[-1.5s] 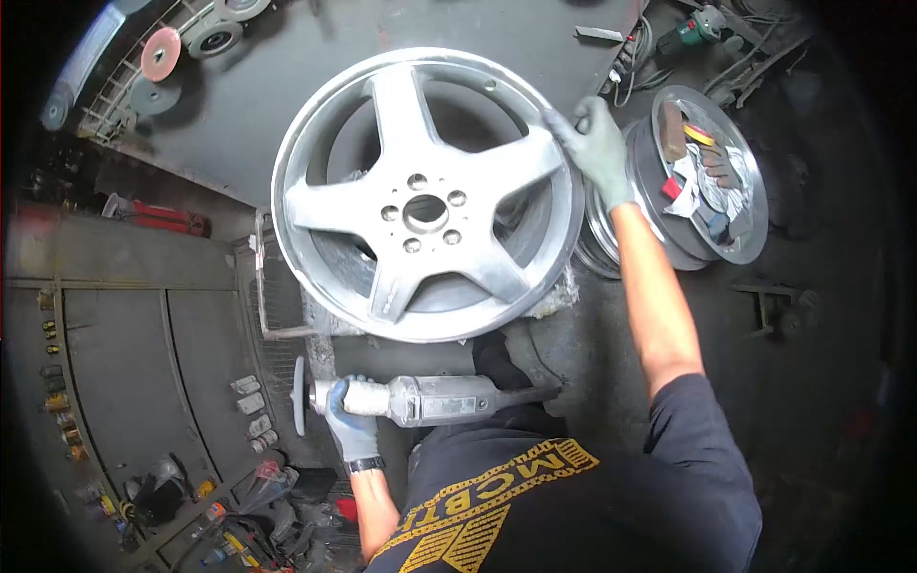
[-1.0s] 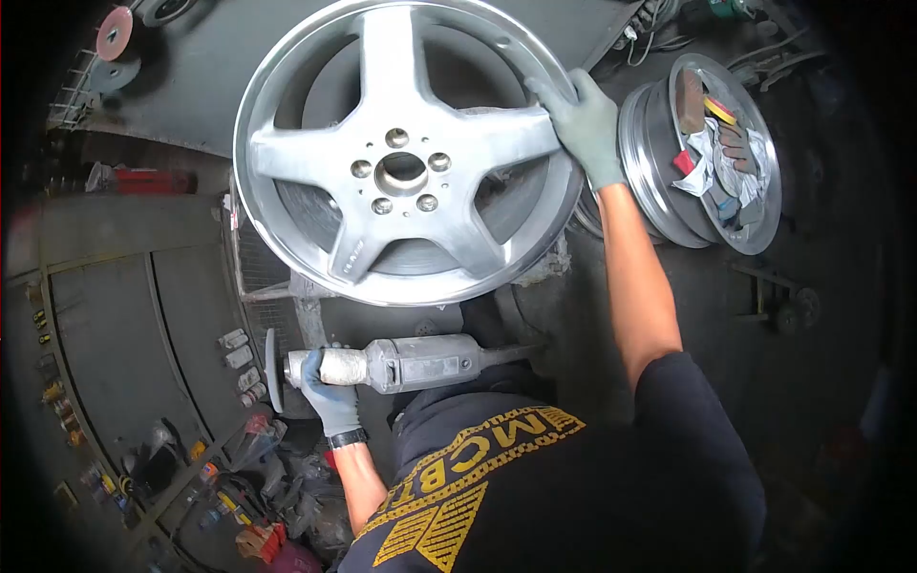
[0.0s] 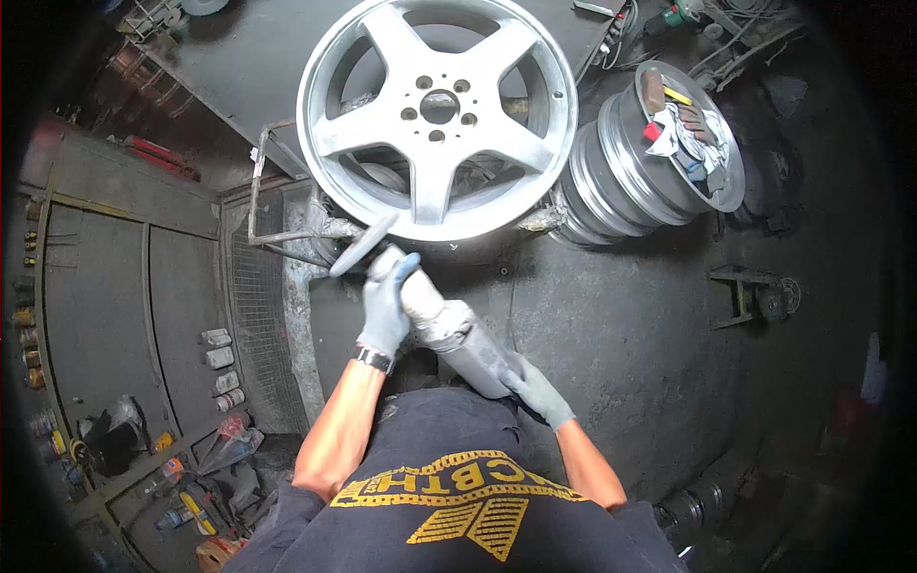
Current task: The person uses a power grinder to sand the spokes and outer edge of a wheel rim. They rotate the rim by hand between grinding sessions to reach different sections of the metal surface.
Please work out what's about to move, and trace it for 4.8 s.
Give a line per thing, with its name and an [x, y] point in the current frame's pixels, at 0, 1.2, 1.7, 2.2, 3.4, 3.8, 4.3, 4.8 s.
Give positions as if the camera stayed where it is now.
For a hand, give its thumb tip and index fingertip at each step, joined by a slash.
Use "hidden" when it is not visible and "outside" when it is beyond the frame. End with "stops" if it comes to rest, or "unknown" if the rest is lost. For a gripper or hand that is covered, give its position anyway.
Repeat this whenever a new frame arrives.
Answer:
large gray angle grinder: [447, 327] [463, 331] [527, 326] [496, 333] [441, 336] [445, 332] [544, 325] [462, 331]
left hand: [413, 262]/[407, 256] [449, 242]/[449, 239] [515, 235]/[513, 233] [480, 244]/[481, 243] [447, 242]/[451, 243] [432, 243]/[434, 242] [526, 236]/[522, 234] [428, 248]/[428, 248]
right hand: [499, 371]/[502, 352] [498, 404]/[499, 393] [560, 395]/[559, 382] [533, 401]/[535, 387] [458, 412]/[461, 405] [485, 403]/[485, 389] [576, 391]/[575, 380] [515, 388]/[519, 370]

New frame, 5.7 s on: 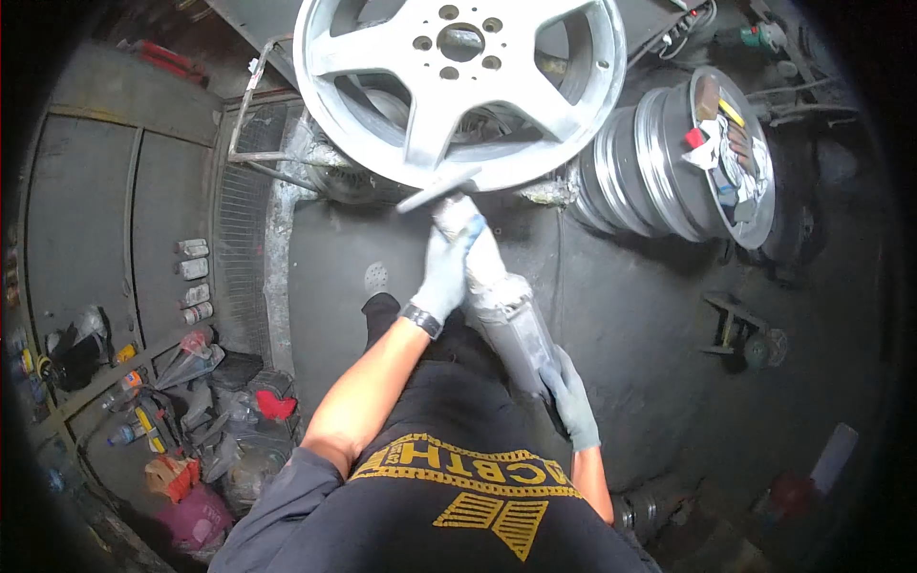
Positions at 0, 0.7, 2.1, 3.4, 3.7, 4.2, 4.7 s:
large gray angle grinder: [502, 304] [546, 305] [564, 298] [508, 302] [536, 307] [444, 288] [449, 285]
left hand: [475, 217]/[468, 203] [535, 226]/[522, 206] [544, 236]/[545, 226] [477, 249]/[478, 224] [517, 254]/[520, 230] [408, 228]/[410, 205] [419, 211]/[418, 197]
right hand: [545, 363]/[552, 343] [580, 360]/[580, 342] [591, 348]/[595, 320] [541, 352]/[556, 320] [559, 361]/[577, 329] [485, 341]/[502, 310] [492, 344]/[505, 316]

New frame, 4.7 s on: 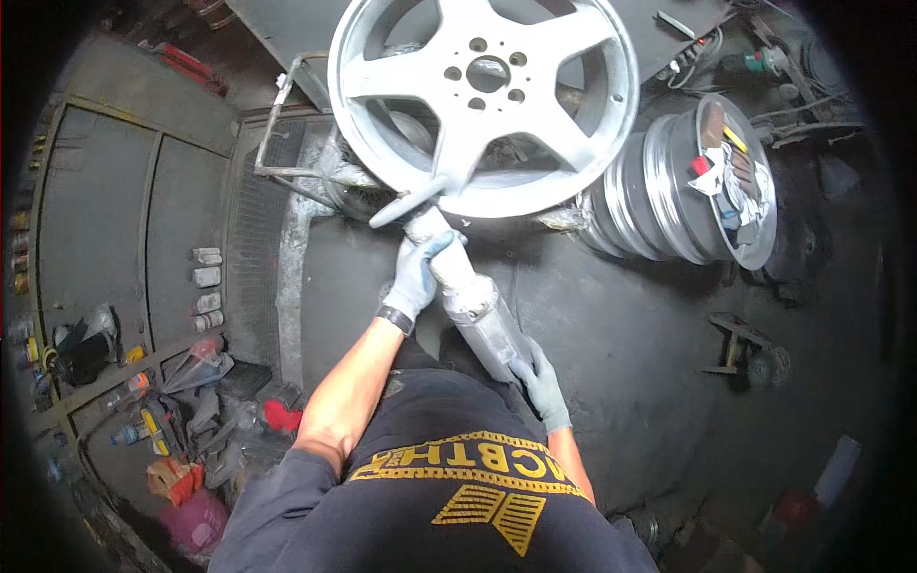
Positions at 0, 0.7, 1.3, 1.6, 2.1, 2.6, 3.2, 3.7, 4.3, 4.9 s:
large gray angle grinder: [473, 304] [475, 322] [385, 262] [395, 270] [407, 284] [376, 293] [445, 299] [555, 322] [453, 309] [516, 325]
left hand: [448, 233]/[447, 219] [474, 238]/[467, 222] [359, 178]/[365, 176] [328, 192]/[340, 192] [318, 228]/[328, 224] [303, 233]/[313, 231] [431, 208]/[433, 198] [562, 226]/[560, 225] [467, 210]/[467, 214] [524, 228]/[521, 228]
right hand: [511, 360]/[522, 335] [503, 386]/[505, 369] [437, 326]/[457, 305] [538, 211]/[549, 207] [607, 68]/[623, 91] [574, 163]/[578, 178] [477, 363]/[484, 340] [575, 402]/[568, 385] [469, 400]/[474, 383] [537, 409]/[536, 391]

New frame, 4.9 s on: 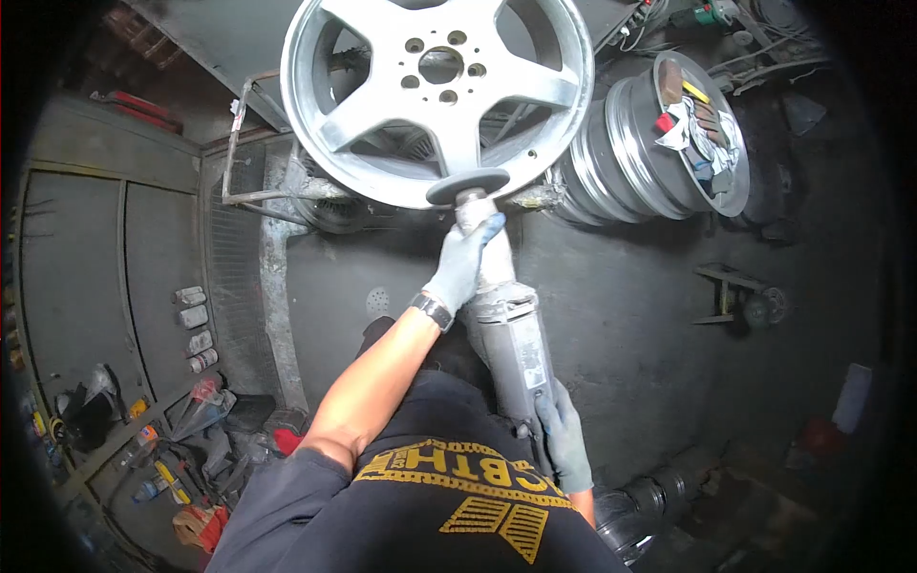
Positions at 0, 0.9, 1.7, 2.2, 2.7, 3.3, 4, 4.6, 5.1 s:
large gray angle grinder: [503, 312] [429, 297] [495, 313] [476, 303] [532, 311] [442, 293] [532, 310] [441, 294] [522, 313]
left hand: [495, 214]/[493, 214] [403, 200]/[407, 204] [474, 217]/[472, 214] [443, 219]/[436, 211] [509, 227]/[494, 218] [398, 218]/[391, 210] [509, 242]/[500, 225] [398, 234]/[399, 227] [495, 258]/[488, 238]
right hand: [539, 393]/[535, 374] [482, 371]/[478, 356] [539, 380]/[535, 365] [527, 355]/[529, 338] [570, 363]/[565, 349] [497, 338]/[500, 319] [567, 354]/[567, 334] [491, 335]/[503, 307] [549, 358]/[564, 326]

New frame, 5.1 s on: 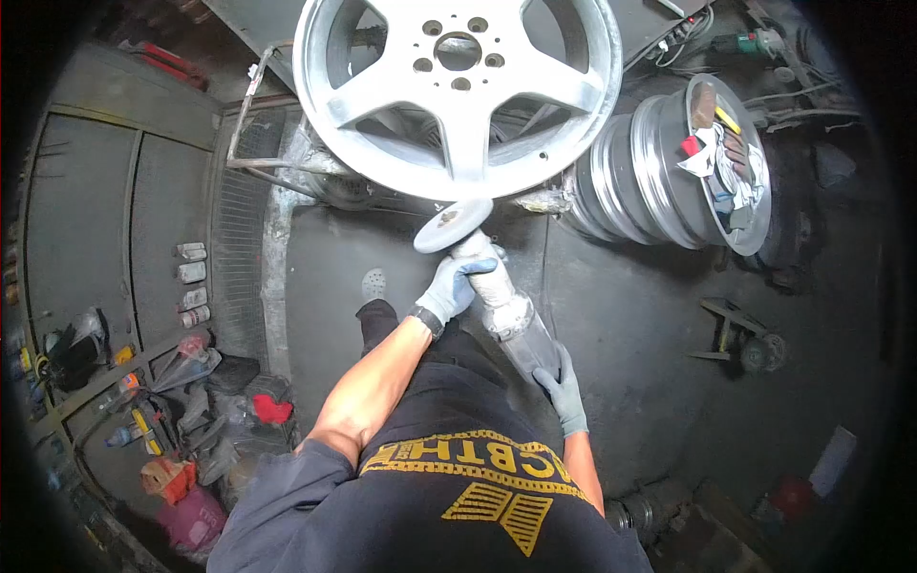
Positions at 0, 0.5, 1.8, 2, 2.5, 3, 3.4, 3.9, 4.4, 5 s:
large gray angle grinder: [510, 319] [466, 315] [470, 318] [449, 304] [526, 324] [409, 289] [341, 267] [365, 254] [359, 263] [333, 288]
left hand: [488, 258]/[486, 236] [439, 259]/[438, 233] [457, 245]/[446, 228] [427, 231]/[417, 221] [531, 234]/[522, 224] [394, 201]/[390, 183] [308, 187]/[313, 186] [278, 199]/[290, 201] [271, 212]/[282, 213] [271, 220]/[277, 214]
right hand: [531, 369]/[553, 339] [497, 364]/[521, 332] [511, 370]/[519, 352] [492, 358]/[504, 338] [547, 380]/[544, 366] [448, 351]/[456, 337] [404, 323]/[429, 298] [592, 23]/[621, 37] [582, 49]/[598, 70] [434, 277]/[450, 260]

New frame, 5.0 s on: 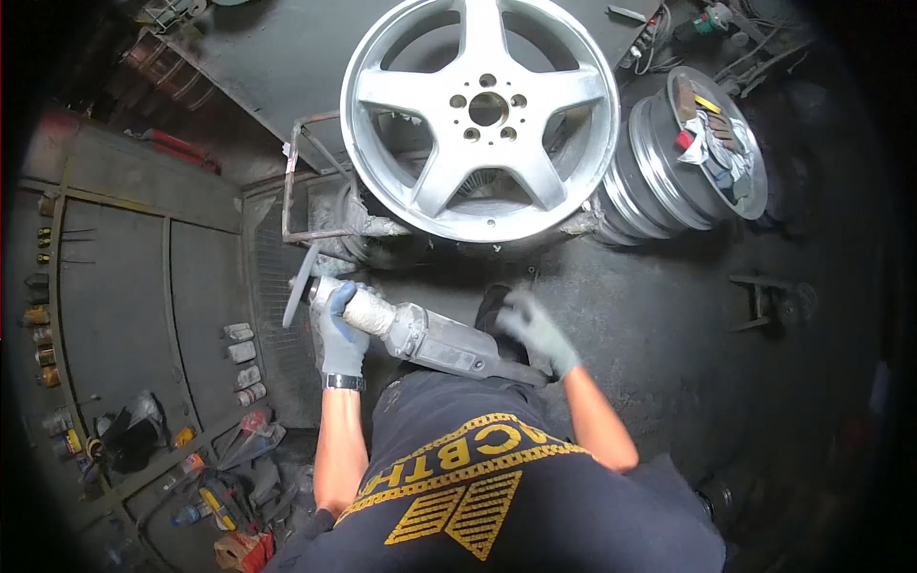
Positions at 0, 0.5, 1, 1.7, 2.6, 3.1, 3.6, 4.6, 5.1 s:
large gray angle grinder: [418, 337] [508, 327] [590, 319] [475, 325] [503, 337] [462, 340] [463, 333] [497, 330] [622, 302]
left hand: [348, 285]/[352, 279] [480, 246]/[477, 234] [574, 235]/[571, 234] [464, 234]/[466, 235] [508, 248]/[504, 247] [482, 249]/[485, 250] [469, 242]/[471, 240] [486, 242]/[486, 238] [595, 218]/[592, 217]
right hand: [504, 310]/[511, 293] [554, 385]/[554, 362] [622, 394]/[614, 376] [510, 407]/[509, 389] [529, 417]/[530, 400] [468, 421]/[473, 407] [486, 415]/[486, 398] [534, 407]/[534, 388] [660, 369]/[653, 352]

